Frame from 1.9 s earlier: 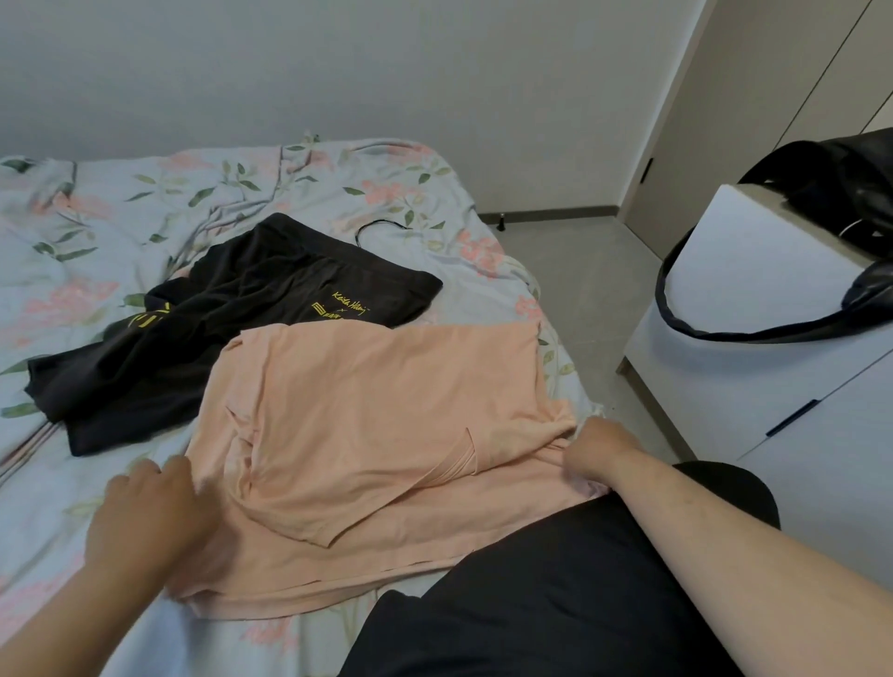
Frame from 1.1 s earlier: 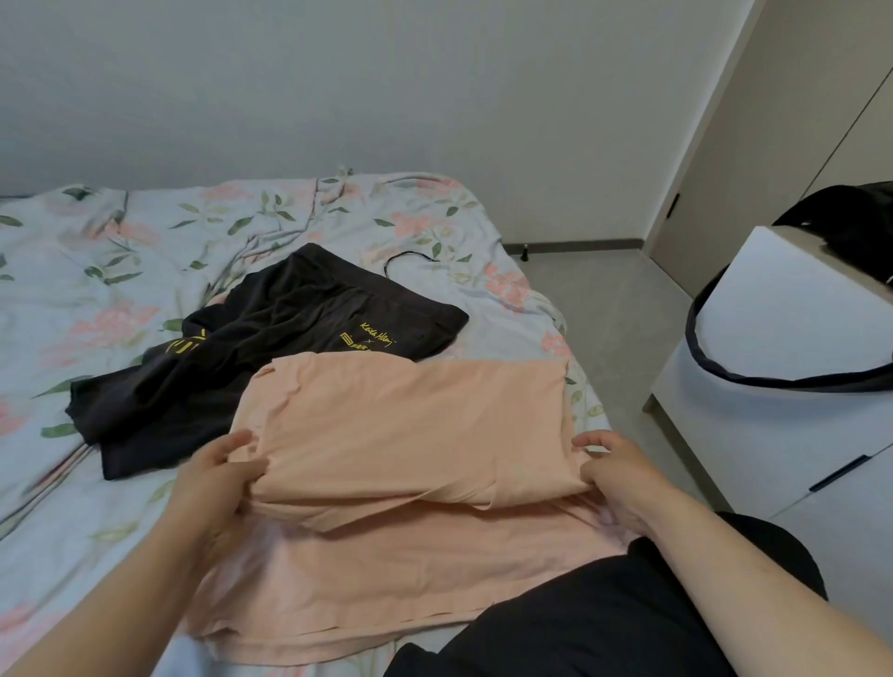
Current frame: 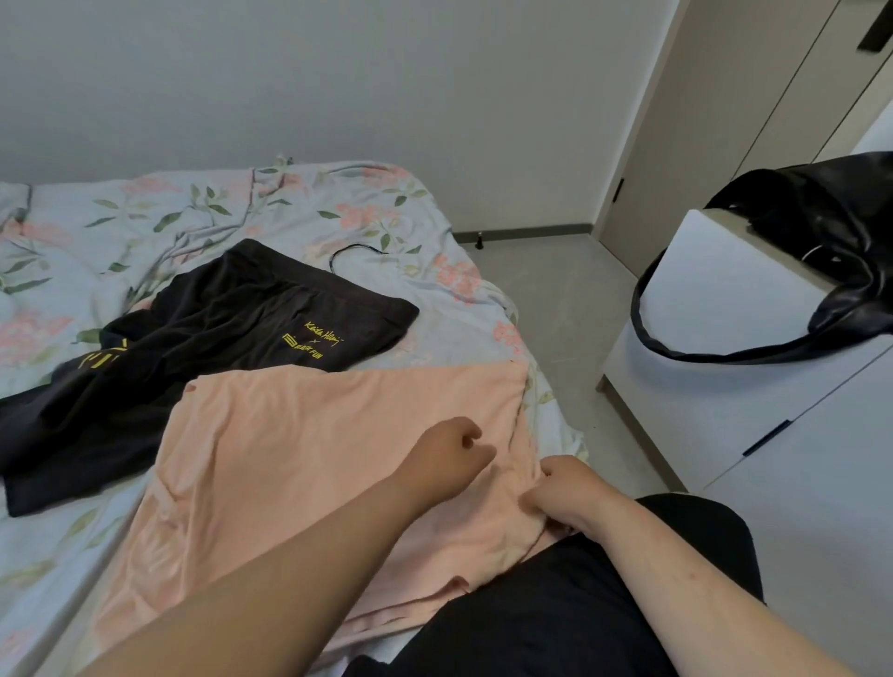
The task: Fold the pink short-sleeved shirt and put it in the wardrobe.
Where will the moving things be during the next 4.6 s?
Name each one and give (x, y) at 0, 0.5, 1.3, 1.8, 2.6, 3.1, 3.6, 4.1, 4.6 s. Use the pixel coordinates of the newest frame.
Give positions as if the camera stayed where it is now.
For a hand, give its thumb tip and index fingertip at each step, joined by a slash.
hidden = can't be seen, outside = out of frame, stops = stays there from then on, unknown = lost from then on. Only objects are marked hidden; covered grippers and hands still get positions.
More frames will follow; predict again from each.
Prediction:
pink short-sleeved shirt: (335, 475) (376, 513) (262, 538) (265, 530) (245, 489) (237, 525) (253, 515) (243, 481) (291, 427)
left hand: (490, 445)/(479, 440) (458, 391)/(455, 399) (356, 428)/(357, 434) (279, 382)/(272, 387) (206, 377)/(193, 365) (150, 572)/(135, 588) (176, 602)/(168, 588) (131, 538)/(91, 495) (160, 359)/(165, 271)
right hand: (530, 501)/(529, 494) (455, 499)/(435, 460) (308, 564)/(278, 533) (280, 569)/(281, 501) (128, 583)/(124, 521) (301, 553)/(333, 549) (351, 553)/(351, 536) (359, 515)/(334, 469) (442, 257)/(427, 250)

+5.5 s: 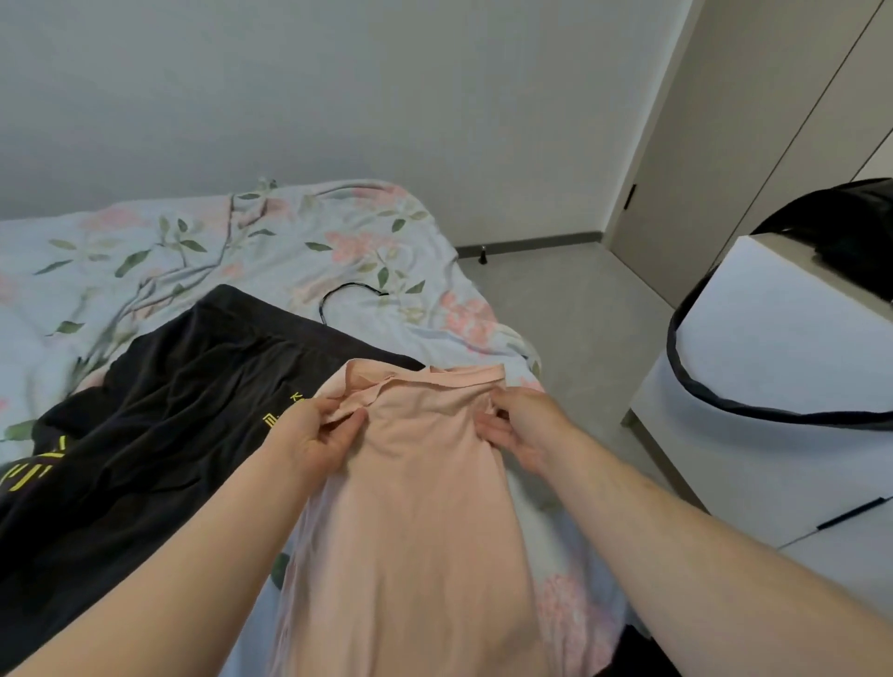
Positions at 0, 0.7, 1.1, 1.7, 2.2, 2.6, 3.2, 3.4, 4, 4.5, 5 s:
pink short-sleeved shirt: (412, 523) (404, 550) (410, 558) (415, 586) outside outside outside outside (410, 671) (422, 668) outside
left hand: (345, 404)/(353, 398) outside/(315, 625) outside/(295, 656) outside outside (298, 640)/outside outside/(389, 579) (407, 660)/(388, 581) outside/(267, 669) (341, 671)/(318, 654) (650, 581)/(628, 550)
right hand: (487, 401)/(483, 393) (494, 602)/(494, 552) (558, 661)/(544, 623) (570, 653)/(556, 648) outside (531, 575)/(572, 620) (450, 650)/(448, 561) (452, 636)/(449, 549) (488, 610)/(506, 548) (520, 616)/(504, 584) outside

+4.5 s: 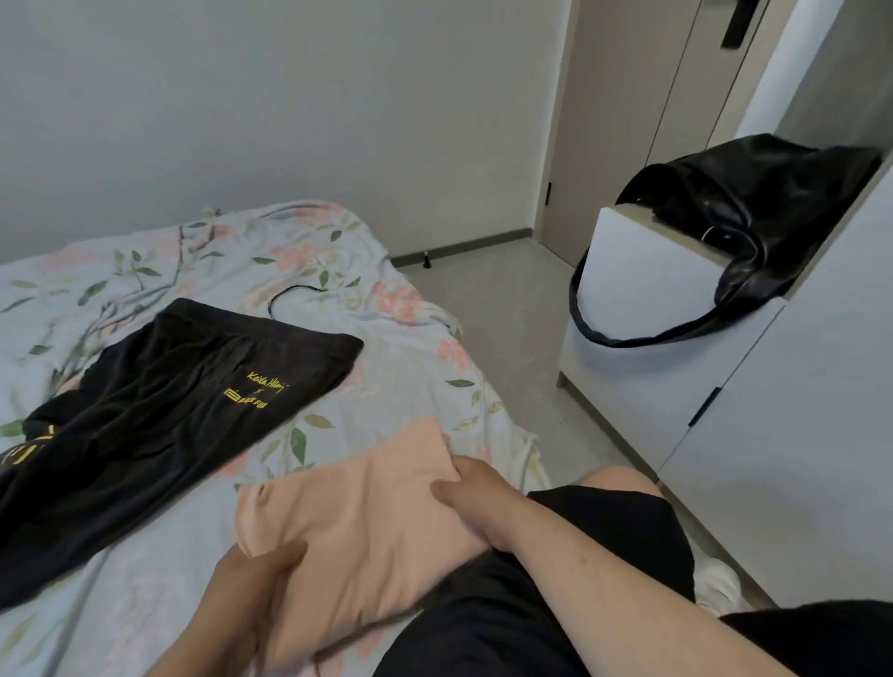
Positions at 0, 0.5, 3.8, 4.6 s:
pink short-sleeved shirt: (366, 537) (582, 457) hidden hidden
left hand: (303, 549)/(286, 546) (491, 416)/(479, 401) unknown
right hand: (432, 485)/(426, 474) (713, 459)/(699, 424) unknown

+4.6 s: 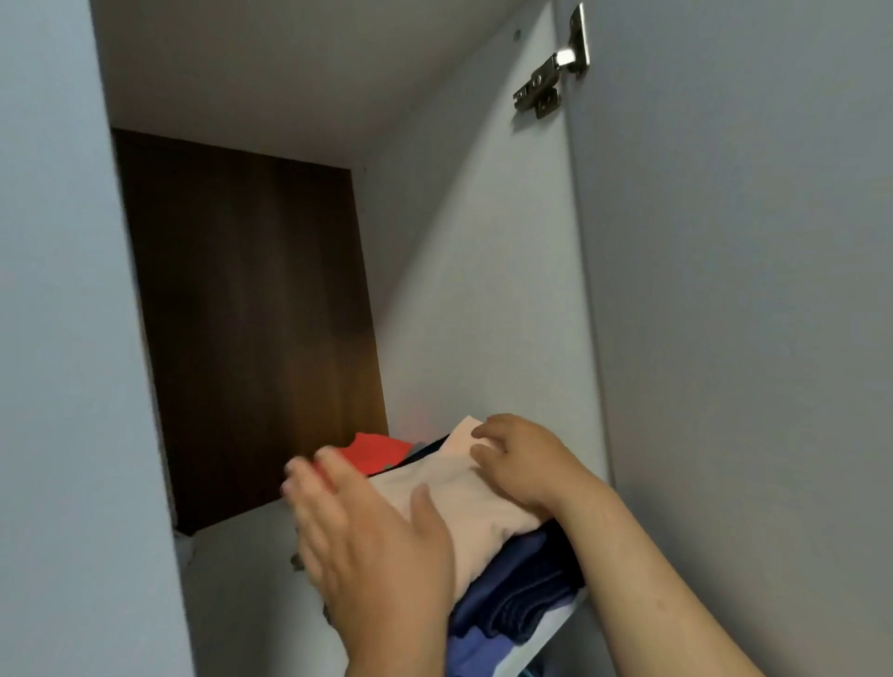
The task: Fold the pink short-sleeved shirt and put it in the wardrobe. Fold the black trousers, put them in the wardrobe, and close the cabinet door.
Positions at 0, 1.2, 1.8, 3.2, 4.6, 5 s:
pink short-sleeved shirt: (460, 503) (426, 517) (426, 517) hidden hidden hidden
left hand: (417, 483)/(323, 455) outside outside unknown
right hand: (475, 444)/(473, 431) outside/(586, 612) outside outside unknown

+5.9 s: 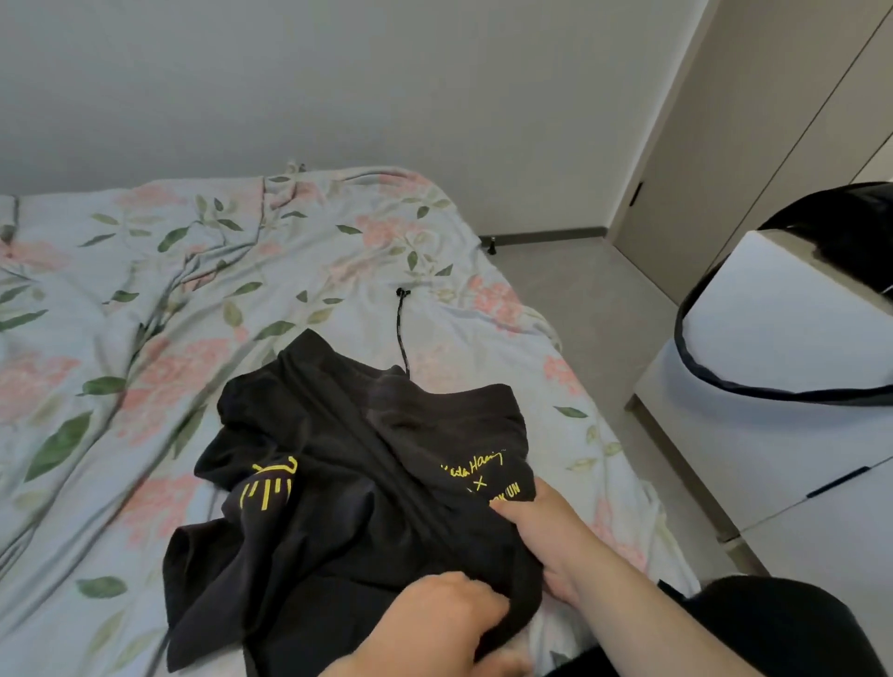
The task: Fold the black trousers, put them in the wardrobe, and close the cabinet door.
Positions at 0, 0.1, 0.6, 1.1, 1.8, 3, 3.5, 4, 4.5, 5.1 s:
black short trousers with yellow print: (356, 503) (358, 498) (476, 567) (463, 553) (520, 359) hidden hidden hidden hidden hidden
left hand: (527, 635)/(509, 601) (505, 579)/(491, 557) (394, 416)/(374, 401) (379, 409)/(370, 398) (363, 169)/(371, 148) unknown
right hand: (487, 511)/(479, 486) (507, 519)/(498, 495) (609, 519)/(610, 516) (555, 440)/(559, 447) (848, 263)/(833, 237) unknown

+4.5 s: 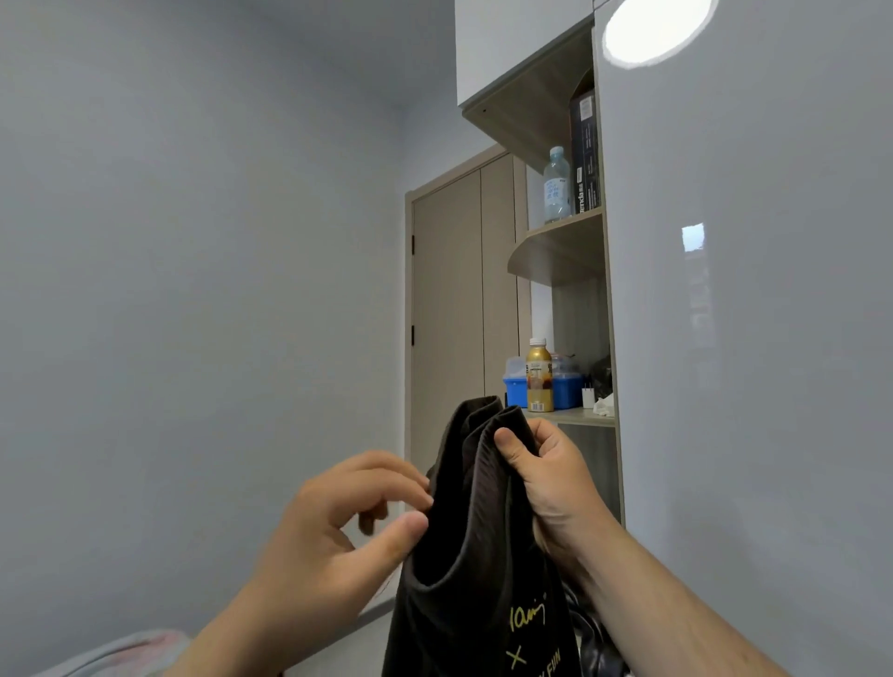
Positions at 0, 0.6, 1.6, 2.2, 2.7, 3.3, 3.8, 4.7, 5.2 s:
black short trousers with yellow print: (481, 572) (491, 577) (542, 615) (553, 615) (551, 628) (545, 632) (529, 634) (542, 667) (566, 672)
left hand: (420, 514)/(434, 520) (428, 564)/(438, 581) (483, 611)/(506, 615) outside/(531, 636) (531, 567)/(503, 547) (491, 590)/(516, 589) (468, 553)/(435, 579) outside/(418, 646) outside
right hand: (493, 427)/(492, 431) (504, 432)/(497, 427) (571, 464)/(540, 479) (582, 474)/(555, 488) (576, 472)/(551, 485) (578, 484)/(547, 506) (594, 488)/(569, 499) (587, 507)/(559, 524) (576, 514)/(550, 526)

